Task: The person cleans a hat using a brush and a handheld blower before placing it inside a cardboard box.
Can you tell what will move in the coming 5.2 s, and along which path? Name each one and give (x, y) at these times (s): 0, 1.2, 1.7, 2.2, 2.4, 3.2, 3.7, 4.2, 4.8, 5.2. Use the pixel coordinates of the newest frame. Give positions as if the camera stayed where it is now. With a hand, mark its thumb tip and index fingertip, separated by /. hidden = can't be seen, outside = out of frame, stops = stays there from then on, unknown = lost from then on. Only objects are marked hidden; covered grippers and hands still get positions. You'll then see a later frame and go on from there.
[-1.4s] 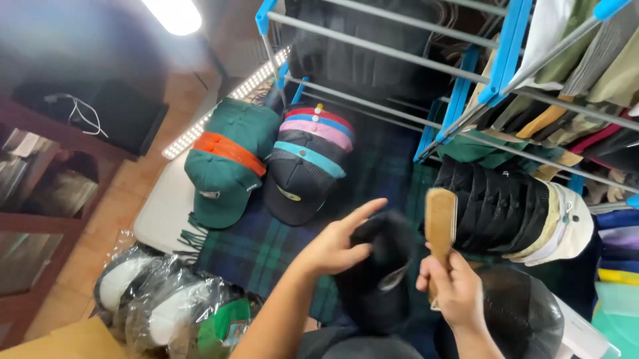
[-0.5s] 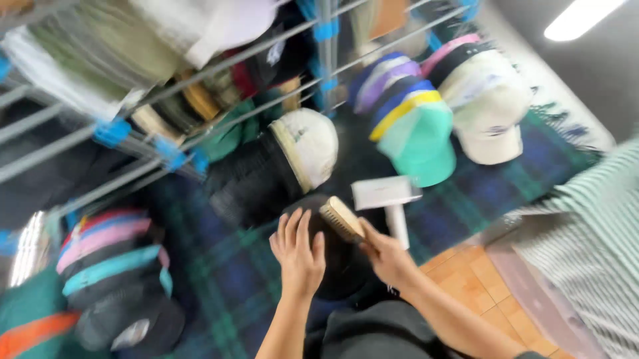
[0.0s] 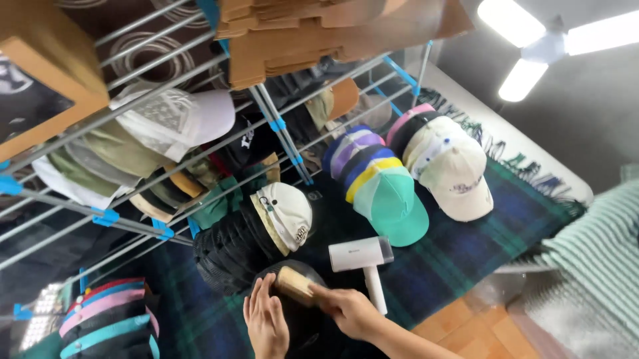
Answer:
black mesh trucker cap: (302, 314) hidden hidden (259, 347) outside (263, 329) (260, 335) (260, 317) (258, 329) (260, 326)
wooden hat brush: (303, 288) (264, 278) (241, 331) (240, 307) (238, 320) (308, 270) (287, 278) (234, 332) (316, 255) (330, 263)
right hand: (331, 307)/(310, 285) (279, 286)/(300, 288) (261, 323)/(263, 319) (246, 296)/(254, 295) (256, 309)/(262, 307) (328, 288)/(320, 268) (306, 289)/(306, 282) (252, 330)/(246, 331) (334, 270)/(327, 253) (341, 280)/(338, 262)

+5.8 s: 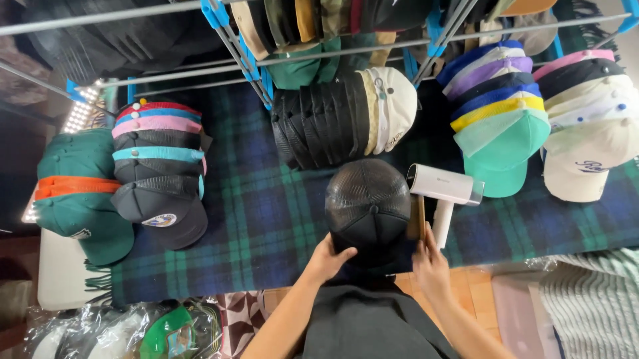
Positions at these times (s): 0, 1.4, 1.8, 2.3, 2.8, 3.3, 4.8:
wooden hat brush: (418, 221) (407, 206) (350, 210) (309, 205) (418, 182) (415, 200) (483, 247)
left hand: (355, 249)/(347, 231) (347, 249)/(346, 248) (351, 248)/(351, 240) (354, 248)/(352, 239) (358, 250)/(354, 243) (351, 245)/(348, 235) (344, 220)/(335, 206)
right hand: (421, 243)/(428, 224) (413, 229)/(413, 215) (373, 222)/(383, 222) (325, 208)/(332, 208) (436, 217)/(430, 189) (418, 220)/(422, 200) (440, 217)/(443, 206)

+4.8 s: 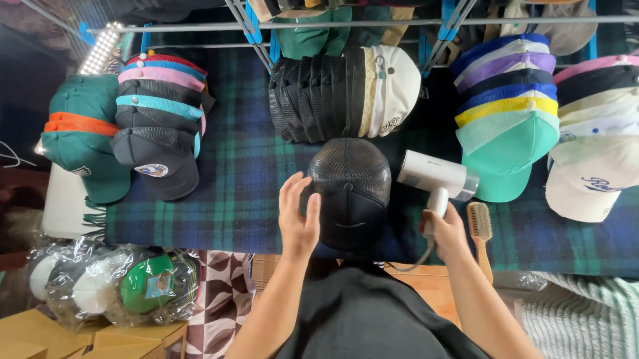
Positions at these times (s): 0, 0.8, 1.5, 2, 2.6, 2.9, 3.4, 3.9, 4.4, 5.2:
black mesh trucker cap: (349, 193) (354, 190) (353, 194) (345, 194) (343, 204) (347, 224) (367, 190) (359, 193) (356, 195) (353, 194)
white handheld steamer blower: (437, 181) (438, 169) (412, 149) (345, 124) (258, 158) (248, 196) (273, 235) (367, 280) (332, 275) (412, 249)
left hand: (315, 194)/(310, 179) (340, 178)/(342, 161) (339, 181)/(340, 161) (297, 182)/(302, 162) (266, 189)/(290, 172) (269, 197)/(296, 187) (292, 201)/(323, 208) (321, 221)/(329, 218) (321, 223)/(325, 228) (321, 222)/(322, 226)
right hand: (424, 212)/(430, 202) (435, 223)/(463, 183) (422, 210)/(436, 169) (381, 164)/(365, 116) (291, 166)/(271, 146) (282, 204)/(264, 190) (321, 252)/(291, 236) (368, 325)/(388, 302) (343, 288)/(357, 284) (392, 253)/(389, 268)

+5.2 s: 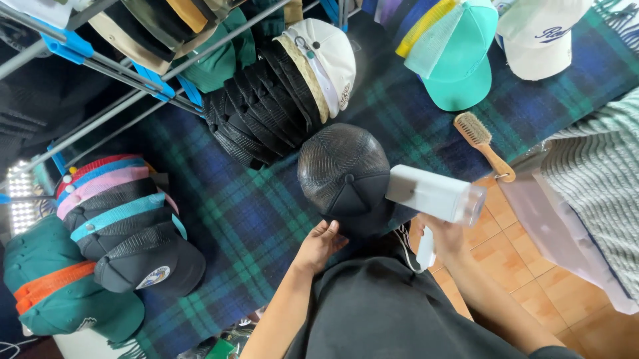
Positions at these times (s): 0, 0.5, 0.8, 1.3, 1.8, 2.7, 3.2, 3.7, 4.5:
white handheld steamer blower: (434, 198) (438, 185) (423, 197) (394, 112) (370, 110) (439, 184) (401, 237) (406, 214) (435, 111)
left hand: (335, 223)/(338, 226) (358, 220)/(345, 214) (360, 220)/(344, 212) (366, 217)/(341, 212) (365, 218)/(341, 216) (363, 219)/(338, 212) (333, 220)/(328, 225) (308, 223)/(332, 222) (316, 218)/(326, 213)
right hand: (418, 213)/(425, 227) (419, 211)/(429, 225) (427, 195)/(434, 192) (409, 139)/(409, 113) (382, 146)/(398, 134) (441, 203)/(456, 215) (418, 235)/(424, 229) (412, 203)/(402, 208) (424, 129)/(422, 136)

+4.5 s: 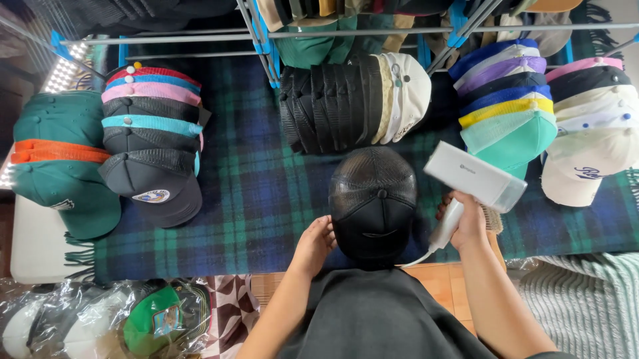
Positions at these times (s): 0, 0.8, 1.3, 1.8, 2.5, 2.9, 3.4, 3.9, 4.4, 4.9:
black mesh trucker cap: (372, 204) (375, 203) (377, 206) (375, 211) (384, 206) (389, 205) (383, 206) (379, 210) (370, 209) (373, 208)
white handheld steamer blower: (472, 182) (439, 177) stops
left hand: (326, 219)/(335, 219) (332, 211)/(331, 199) (342, 182)/(334, 168) (338, 210)/(328, 189) (386, 209)/(381, 190) (380, 190)/(379, 172) (367, 176)/(366, 157) (332, 182)/(344, 165) (324, 223)/(330, 214) (327, 221)/(351, 232)
right hand: (454, 193)/(449, 198) (449, 203)/(449, 194) (420, 186)/(409, 172) (415, 213)/(416, 191) (395, 207)/(396, 182) (405, 189)/(401, 170) (399, 181)/(395, 160) (414, 178)/(405, 158) (403, 221)/(400, 207) (403, 223)/(397, 212)

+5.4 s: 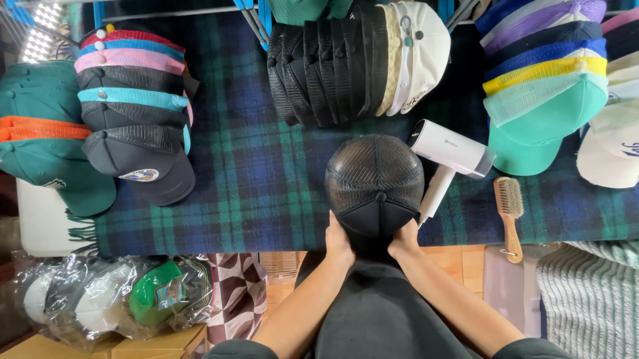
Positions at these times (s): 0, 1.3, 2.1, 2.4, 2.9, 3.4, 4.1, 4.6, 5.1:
black mesh trucker cap: (374, 192) (376, 197) (433, 271) (397, 251) (376, 218) (376, 221) (381, 213) (376, 207) (376, 205)
left hand: (335, 201)/(350, 211) (331, 214)/(320, 177) (371, 280)/(373, 269) (346, 253)/(344, 247) (327, 202)/(326, 199) (337, 205)/(325, 198) (372, 188)/(331, 158) (331, 175)/(333, 151) (326, 149)/(349, 134)
right hand: (406, 208)/(400, 200) (425, 205)/(431, 173) (491, 247)/(487, 257) (453, 216)/(443, 218) (422, 183)/(420, 179) (418, 203)/(423, 192) (402, 173)/(410, 147) (415, 164)/(403, 141) (429, 150)/(402, 139)

